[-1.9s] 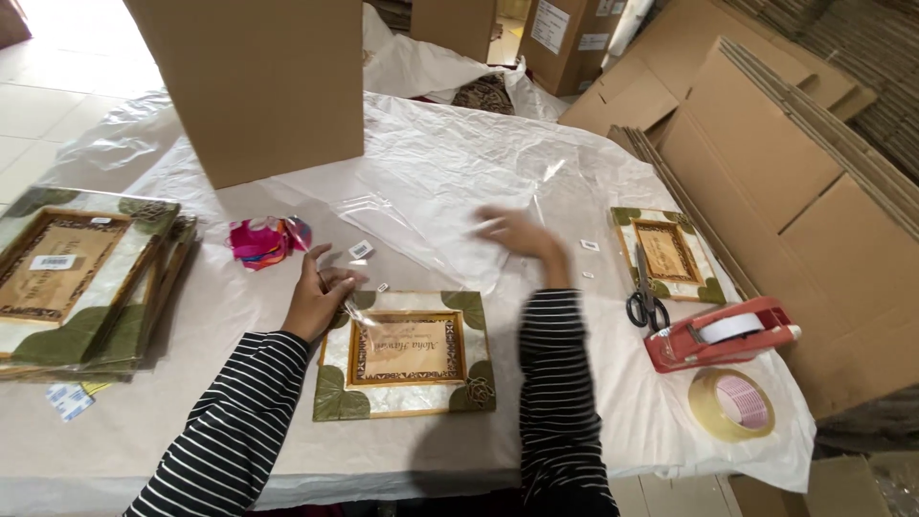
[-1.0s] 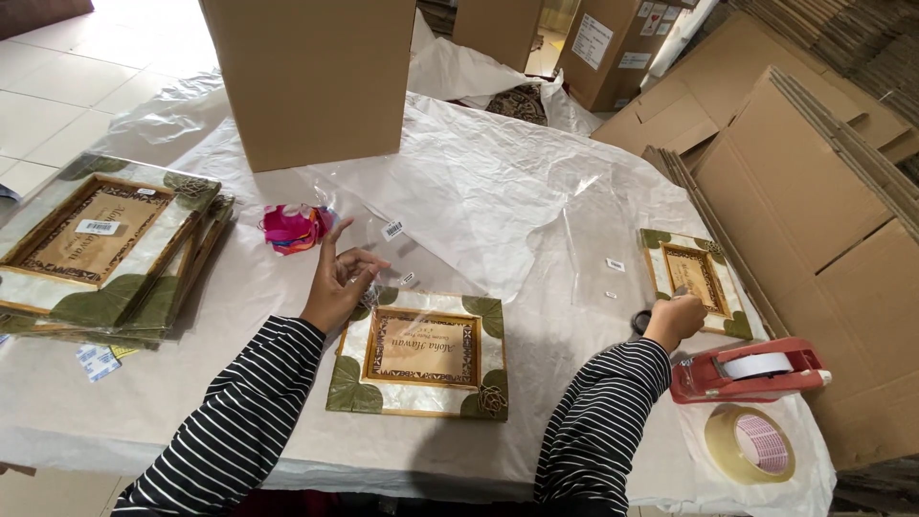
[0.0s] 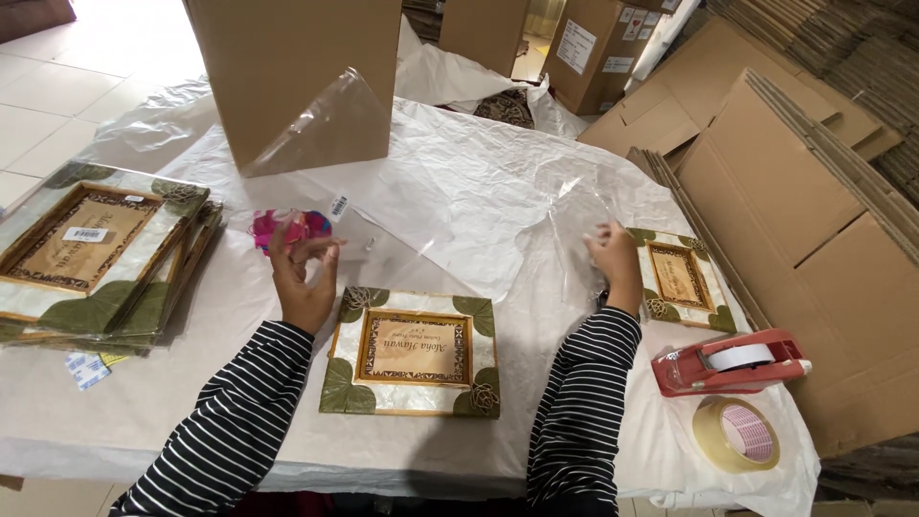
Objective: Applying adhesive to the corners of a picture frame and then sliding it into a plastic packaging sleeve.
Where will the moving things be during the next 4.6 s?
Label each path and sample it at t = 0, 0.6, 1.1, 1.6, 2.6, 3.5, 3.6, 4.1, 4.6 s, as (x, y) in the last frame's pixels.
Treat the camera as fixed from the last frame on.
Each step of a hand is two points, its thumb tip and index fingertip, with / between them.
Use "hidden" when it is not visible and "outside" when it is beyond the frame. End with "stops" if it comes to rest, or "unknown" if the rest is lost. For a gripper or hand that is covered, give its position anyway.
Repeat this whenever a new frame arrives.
large green and white picture frame: (414, 352) (412, 357) (423, 387) (477, 441) hidden (474, 488) (470, 490) (464, 490) (460, 497)
clear plastic sleeve: (337, 180) (385, 242) (421, 275) (424, 294) (409, 303) (414, 309) stops
left hand: (335, 249)/(287, 214) (339, 260)/(336, 242) (339, 284)/(357, 264) (367, 295)/(379, 284) (408, 397)/(408, 359) (398, 387)/(402, 375) (396, 391)/(404, 377) (402, 393)/(408, 372) (392, 394)/(404, 366)
right hand: (579, 243)/(593, 230) (441, 324)/(448, 297) (460, 359)/(493, 336) (550, 472)/(571, 435) unknown

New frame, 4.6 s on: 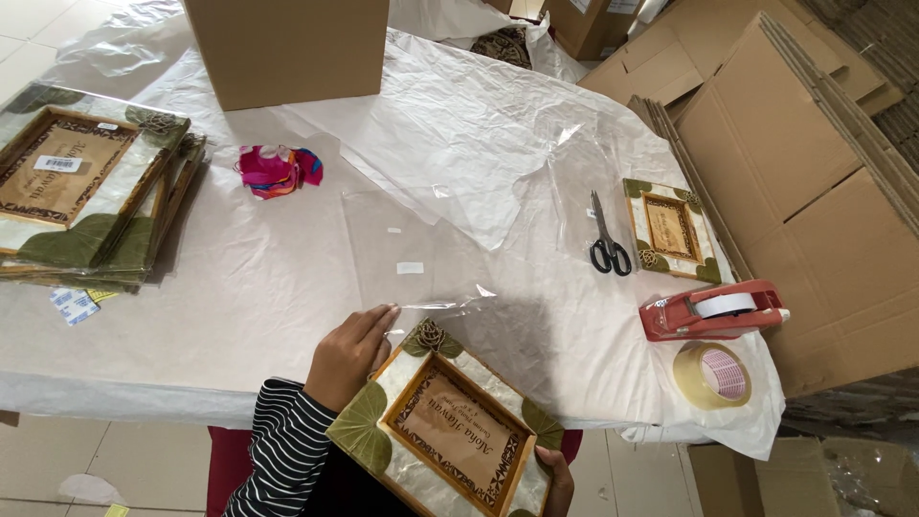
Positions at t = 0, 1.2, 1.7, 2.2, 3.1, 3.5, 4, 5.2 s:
large green and white picture frame: (449, 429) (481, 402) (476, 399) (475, 396) (471, 393) (468, 391) (465, 390) (457, 325)
clear plastic sleeve: (412, 254) (409, 255) (404, 253) (402, 252) (401, 251) (399, 252) (399, 255) (428, 101)
left hand: (385, 334)/(396, 307) (381, 345)/(396, 316) (379, 343)/(390, 316) (372, 341)/(382, 316) (370, 341)/(376, 324) (366, 342)/(371, 331) (373, 351)/(378, 334) (378, 281)/(363, 248)
right hand: (537, 443)/(503, 428) (546, 444)/(550, 411) (538, 439)/(540, 412) (538, 437)/(539, 411) (532, 435)/(539, 412) (528, 435)/(531, 414) (521, 438)/(523, 414) (491, 384)/(501, 363)

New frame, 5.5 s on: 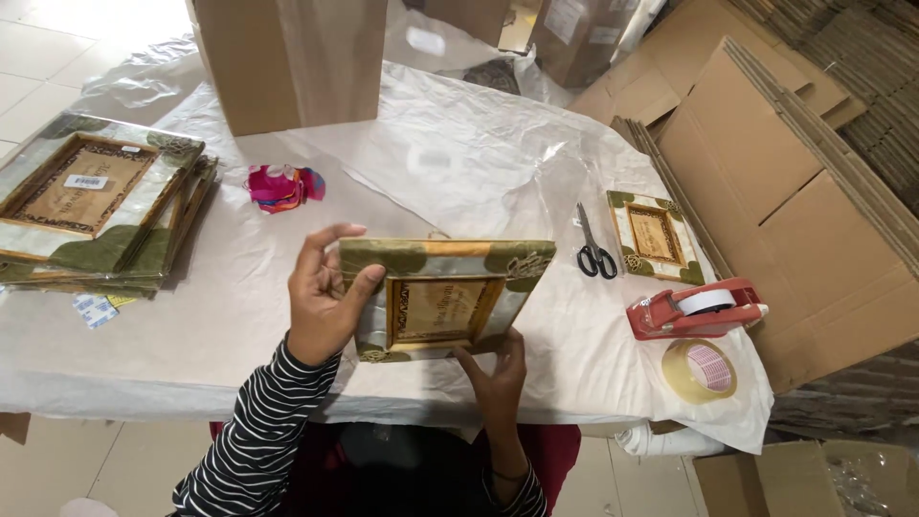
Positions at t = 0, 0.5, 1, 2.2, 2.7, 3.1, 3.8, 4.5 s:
clear plastic sleeve: (452, 122) (475, 138) (478, 139) (483, 151) (484, 161) (492, 174) (505, 185) (506, 186)
left hand: (377, 270)/(359, 235) (389, 290)/(382, 262) (388, 294)/(382, 266) (351, 291)/(353, 278) (358, 293)/(356, 278) (356, 300)/(353, 281) (359, 298)/(368, 272) (361, 299)/(360, 276)
right hand: (459, 351)/(493, 331) (463, 352)/(500, 319) (552, 300)/(546, 290) (546, 296)/(540, 302) (542, 299)/(533, 304) (534, 304)/(526, 312) (538, 305)/(533, 320) (542, 310)/(542, 307)

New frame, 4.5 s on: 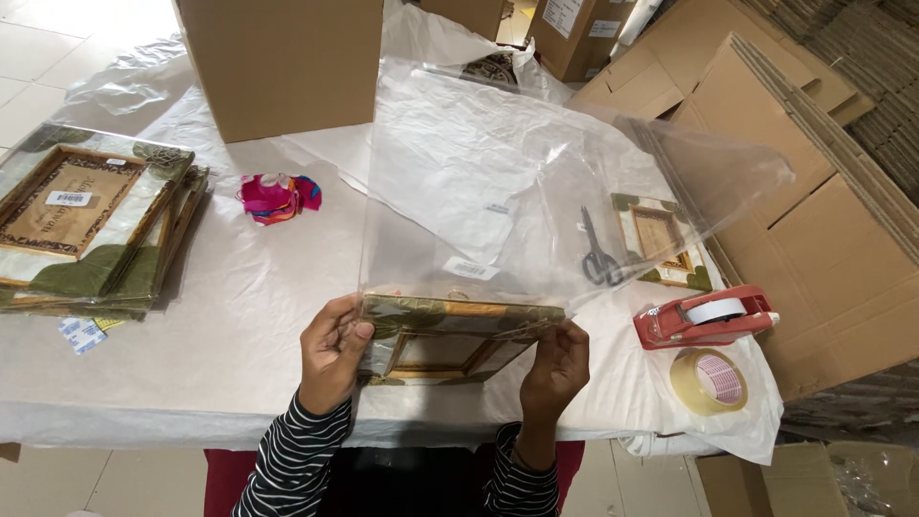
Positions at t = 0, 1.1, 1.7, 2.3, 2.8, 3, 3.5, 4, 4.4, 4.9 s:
clear plastic sleeve: (517, 201) (520, 203) (521, 216) (521, 219) (526, 224) (529, 227) (530, 232) (536, 249) (538, 261) (520, 215)
left hand: (365, 323)/(364, 298) (365, 331)/(346, 286) (368, 334)/(336, 281) (368, 335)/(348, 295) (372, 339)/(342, 281) (373, 339)/(348, 286) (370, 346)/(368, 290) (384, 369)/(428, 280) (370, 386)/(419, 271) (375, 345)/(401, 269)
right hand: (554, 330)/(554, 327) (553, 330)/(549, 323) (554, 332)/(548, 324) (555, 335)/(552, 326) (556, 336)/(553, 322) (558, 334)/(553, 321) (566, 337)/(539, 310) (560, 340)/(534, 296) (581, 316)/(533, 299) (581, 329)/(540, 302)

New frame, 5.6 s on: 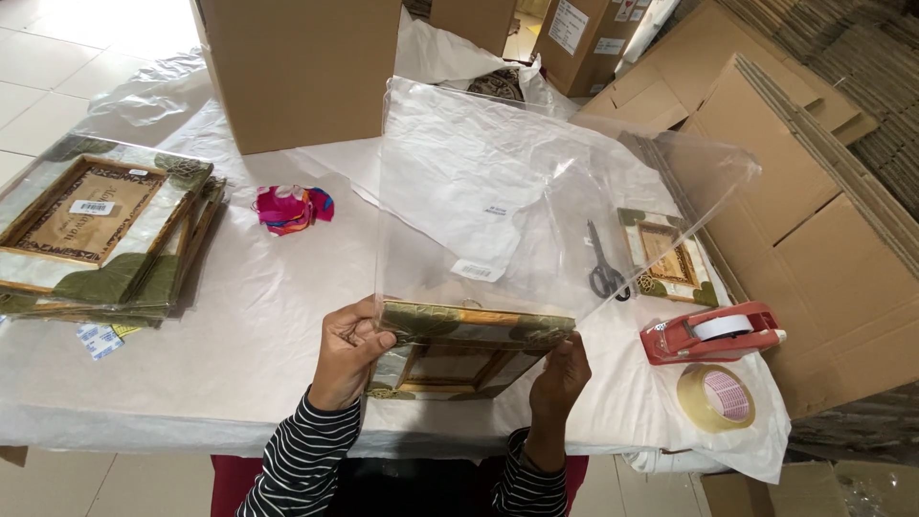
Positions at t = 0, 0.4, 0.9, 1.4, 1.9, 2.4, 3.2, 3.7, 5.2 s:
large green and white picture frame: (462, 353) (459, 353) (460, 349) (459, 347) (458, 330) (440, 317) (440, 325) (441, 327) (444, 318)
clear plastic sleeve: (510, 215) (503, 232) (481, 258) (464, 293) (461, 301) (444, 291) (440, 307) stops
left hand: (395, 335)/(393, 321) (392, 338)/(391, 330) (387, 348)/(390, 342) (383, 363)/(387, 356) (382, 355)/(393, 344) (382, 330)/(389, 339) (407, 406)/(396, 330) (411, 406)/(398, 348) (419, 397)/(395, 329)
right hand: (568, 342)/(550, 354) (554, 348)/(534, 353) (535, 362)/(527, 381) (517, 371)/(515, 388) (510, 369)/(504, 376) (502, 354)/(504, 338) (485, 414)/(500, 351) (477, 412)/(501, 342) (414, 407)/(429, 359)

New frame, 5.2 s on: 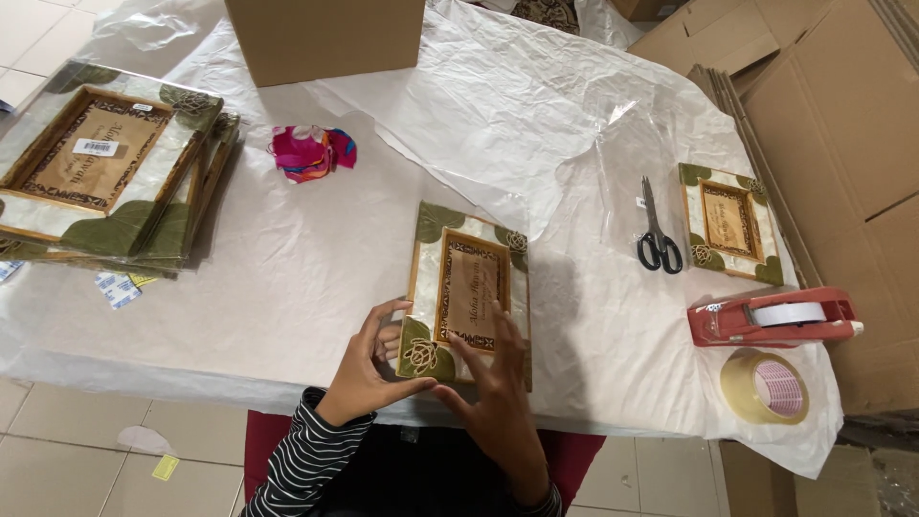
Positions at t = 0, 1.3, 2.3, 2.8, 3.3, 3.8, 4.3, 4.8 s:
left hand: (436, 384)/(415, 306) (438, 385)/(423, 319) (433, 365)/(421, 291) (427, 361)/(406, 283) (429, 367)/(406, 302) (422, 362)/(408, 308) (421, 357)/(402, 330) (418, 353)/(398, 332)
right hand: (431, 390)/(450, 338) (463, 383)/(507, 326) (493, 369)/(543, 310) (496, 381)/(532, 319) (499, 385)/(532, 347) (515, 374)/(530, 337) (514, 367)/(530, 347) (513, 364)/(527, 346)

